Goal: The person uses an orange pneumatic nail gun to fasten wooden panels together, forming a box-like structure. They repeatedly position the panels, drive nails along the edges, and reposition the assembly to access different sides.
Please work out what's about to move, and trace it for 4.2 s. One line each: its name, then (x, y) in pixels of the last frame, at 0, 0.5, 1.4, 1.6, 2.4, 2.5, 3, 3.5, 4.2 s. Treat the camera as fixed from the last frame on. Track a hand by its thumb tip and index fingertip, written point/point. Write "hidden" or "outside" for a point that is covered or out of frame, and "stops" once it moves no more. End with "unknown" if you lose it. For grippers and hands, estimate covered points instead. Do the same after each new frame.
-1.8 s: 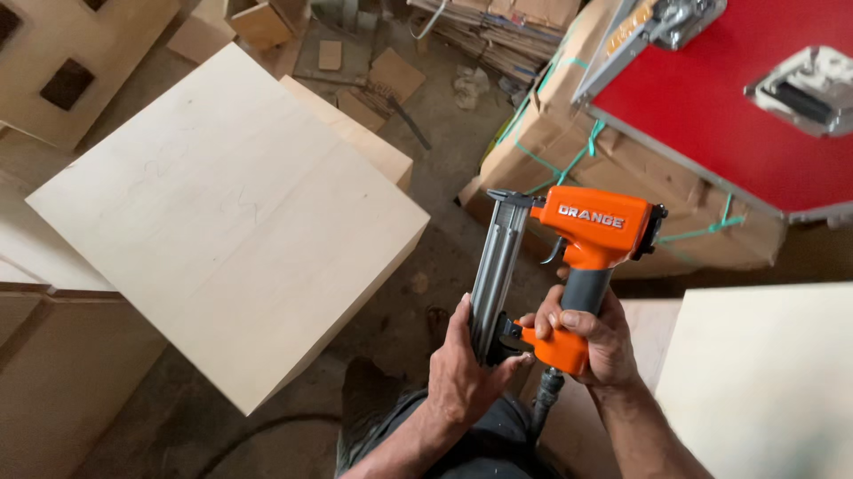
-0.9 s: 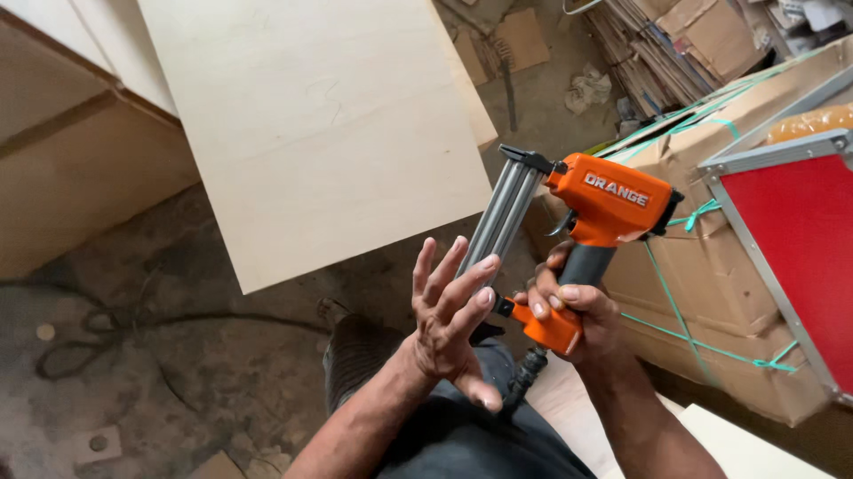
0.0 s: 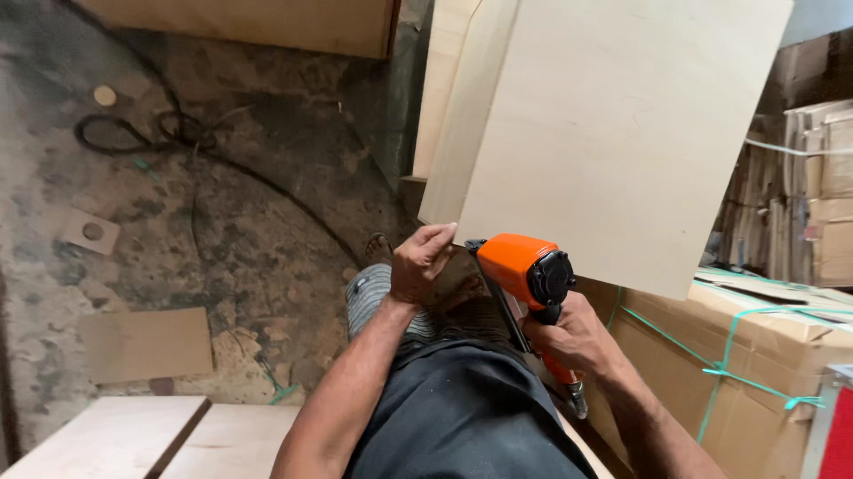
orange pneumatic nail gun: (526, 295) (516, 290) (707, 394) (731, 402) (742, 364) (736, 377) (638, 338) (645, 326) (680, 374)
pale plywood box with pencilled numbers: (606, 133) (597, 127) (611, 118) (610, 94) (612, 93) (625, 93) (605, 112) (592, 117) (618, 87)
left hand: (455, 246)/(458, 229) (453, 246)/(455, 233) (607, 299)/(640, 266) (641, 303)/(692, 287) (648, 296)/(685, 283) (630, 300)/(701, 280) (551, 269)/(581, 255) (547, 269)/(578, 255) (601, 293)/(626, 260)
right hand: (530, 323)/(535, 333) (521, 326)/(520, 324) (678, 405)/(684, 412) (705, 413)/(706, 421) (722, 382)/(727, 395) (719, 393)/(719, 406) (623, 366)/(628, 363) (618, 343)/(627, 353) (664, 384)/(669, 392)

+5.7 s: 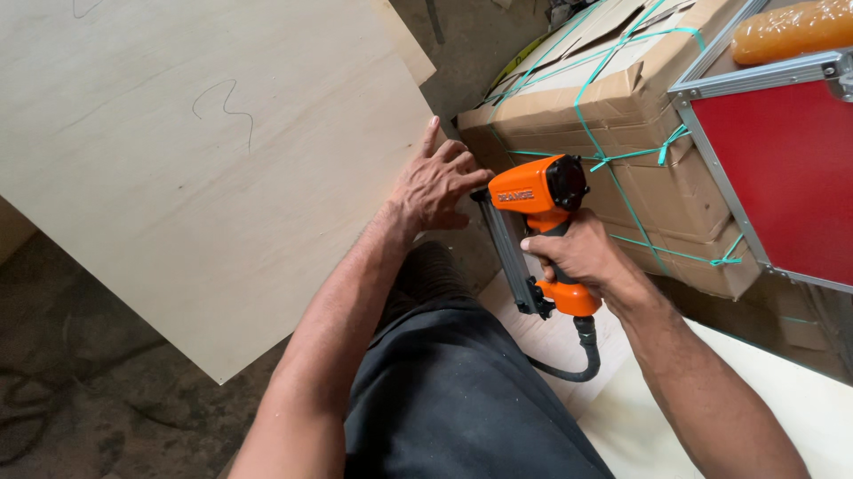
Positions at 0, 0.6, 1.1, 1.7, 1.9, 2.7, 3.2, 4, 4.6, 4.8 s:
orange pneumatic nail gun: (537, 226) (556, 245) (573, 245) (532, 266) (487, 273) (536, 298) (546, 275) (579, 248) (574, 233) (544, 235)
pale plywood box with pencilled numbers: (207, 120) (197, 111) (207, 128) (170, 115) (195, 117) (204, 113) (197, 107) (176, 128) (202, 133) (202, 133)
left hand: (464, 221)/(485, 176) (469, 203)/(462, 126) (449, 194)/(421, 121) (262, 337)/(246, 291) (263, 303)/(241, 276) (163, 380)/(123, 378) (173, 369)/(123, 372) (439, 189)/(449, 152) (420, 213)/(392, 167) (270, 321)/(232, 301)
right hand: (526, 247)/(535, 257) (542, 268)/(559, 294) (558, 257)/(571, 260) (523, 285)/(537, 284) (487, 319)/(470, 293) (523, 312)/(529, 297) (533, 291)/(545, 281) (567, 270)/(578, 276) (560, 251)/(564, 237) (541, 262)/(541, 245)

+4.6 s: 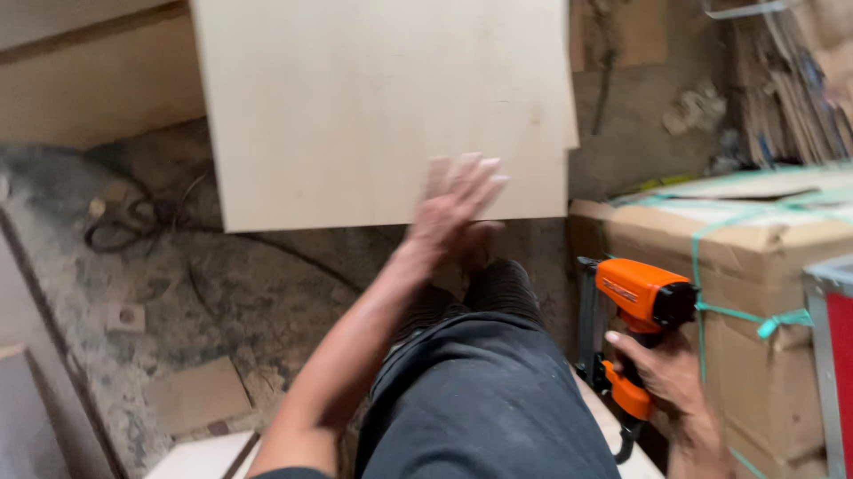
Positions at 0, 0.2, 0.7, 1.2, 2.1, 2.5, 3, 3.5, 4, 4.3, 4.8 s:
orange pneumatic nail gun: (634, 327) (603, 306) (429, 255) (373, 250) (517, 272) (492, 258) (488, 252) (620, 304) (629, 259) (622, 248) (621, 252)
pale plywood box with pencilled numbers: (386, 80) (386, 80) (387, 85) (379, 85) (367, 83) (369, 85) (371, 85) (362, 71) (379, 78) stops
left hand: (503, 228)/(504, 177) (340, 237)/(326, 206) (320, 226)/(324, 204) (321, 221)/(324, 202) (418, 222)/(413, 208) (413, 218)/(416, 203) (415, 219)/(417, 200) (523, 229)/(556, 180) (540, 222)/(564, 197) (540, 221)/(563, 196) (532, 234)/(576, 183)
right hand: (610, 336)/(622, 327) (587, 328)/(596, 316) (451, 283)/(443, 268) (381, 270)/(376, 272) (512, 295)/(519, 294) (484, 276)/(494, 285) (483, 271)/(489, 272) (595, 316)/(602, 331) (608, 279)/(613, 298) (604, 273)/(611, 291) (608, 282)/(612, 297)

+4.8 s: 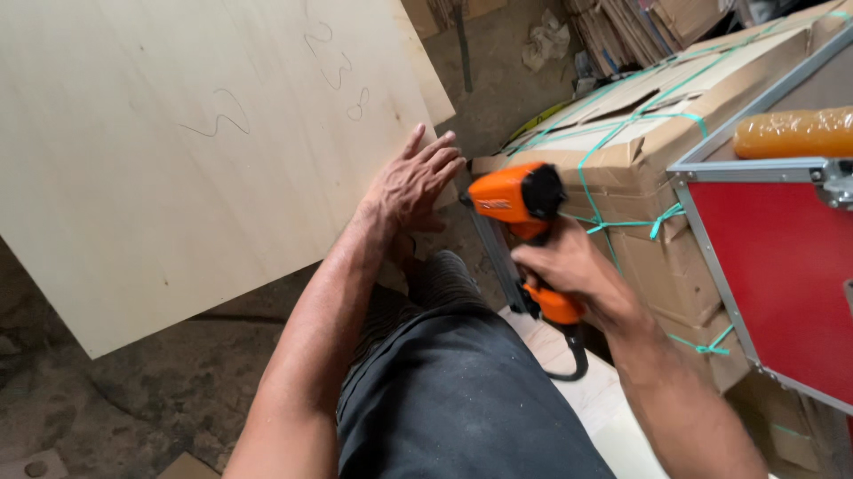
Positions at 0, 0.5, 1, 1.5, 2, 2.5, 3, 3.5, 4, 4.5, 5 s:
orange pneumatic nail gun: (520, 229) (574, 283) (512, 311) (544, 312) (571, 321) (534, 308) (521, 272) (504, 198) (488, 144) (464, 147) (456, 147)
pale plywood box with pencilled numbers: (207, 120) (191, 130) (250, 153) (244, 146) (227, 139) (141, 162) (111, 150) (113, 153) (129, 146) (129, 152) (139, 155)
left hand: (438, 229)/(460, 167) (437, 239)/(436, 210) (245, 357)/(249, 316) (366, 307)/(347, 262) (453, 244)/(446, 191) (291, 372)/(286, 315) (313, 250)/(291, 217) (333, 214)/(310, 189) (385, 150)/(377, 131) (380, 156)/(377, 135) (383, 159)/(376, 132)
right hand: (518, 261)/(526, 274) (562, 302)/(564, 308) (501, 335)/(511, 326) (537, 333)/(542, 330) (559, 336)/(565, 345) (522, 328)/(530, 339) (513, 293)/(519, 282) (490, 227)/(499, 215) (483, 171)/(488, 171) (467, 171)/(477, 174) (456, 174)/(464, 173)

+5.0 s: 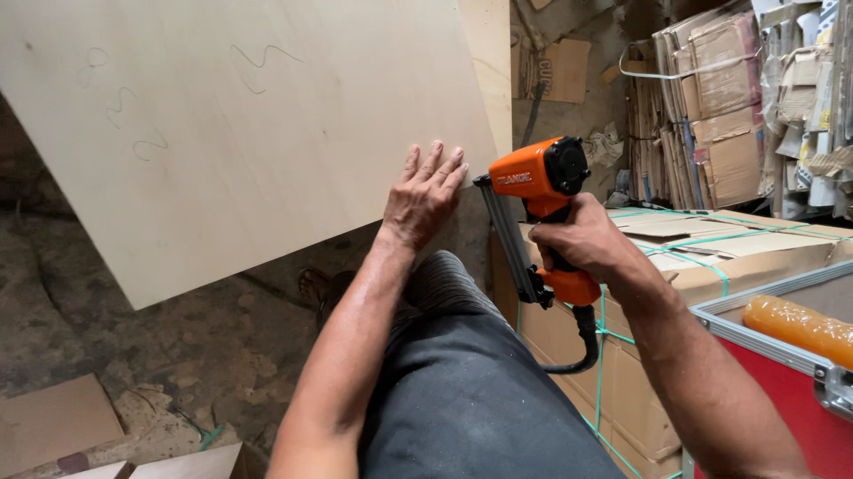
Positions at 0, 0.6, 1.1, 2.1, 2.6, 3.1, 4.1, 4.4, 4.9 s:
orange pneumatic nail gun: (538, 213) (503, 234) (455, 268) (471, 274) (433, 252) (431, 251) (333, 302) (320, 299) (313, 295)
pale plywood box with pencilled numbers: (251, 87) (257, 95) (256, 90) (251, 97) (257, 94) (259, 97) (261, 108) (253, 108) (247, 107)
left hand: (457, 190)/(464, 164) (358, 228)/(364, 206) (353, 227)/(362, 207) (359, 224)/(363, 205) (354, 223)/(362, 204) (356, 223)/(363, 203) (263, 262)/(263, 243) stops
right hand: (529, 235)/(534, 237) (495, 262)/(499, 257) (452, 293)/(452, 291) (471, 303)/(470, 299) (426, 280)/(427, 276) (422, 281)/(422, 278) (336, 334)/(334, 340) (321, 330)/(320, 332) (329, 324)/(323, 335)

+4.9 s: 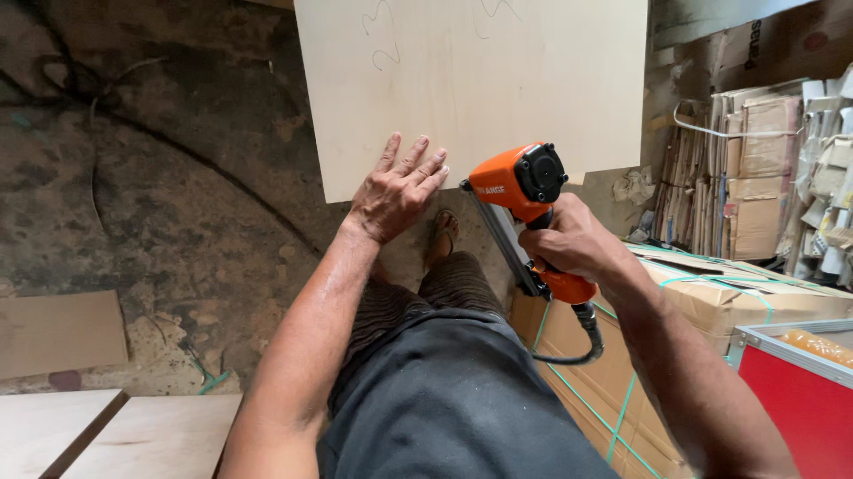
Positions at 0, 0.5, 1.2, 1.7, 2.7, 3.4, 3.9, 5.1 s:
orange pneumatic nail gun: (525, 216) (513, 222) (439, 227) (426, 229) (481, 241) (634, 286) (659, 302) (586, 322)
pale plywood box with pencilled numbers: (473, 47) (470, 45) (468, 44) (460, 53) (459, 49) (539, 85) (559, 92) (546, 118)
left hand: (433, 186)/(447, 168) (350, 207)/(295, 142) (369, 213)/(345, 179) (364, 224)/(341, 178) (360, 241)/(347, 186) (505, 217)/(506, 222) (381, 59)/(379, 74) (547, 285)/(516, 262)
right hand: (531, 245)/(529, 251) (518, 252)/(512, 250) (446, 254)/(438, 248) (436, 258)/(436, 260) (482, 268)/(479, 266) (616, 306)/(625, 311) (642, 316)/(653, 318) (586, 343)/(582, 340)

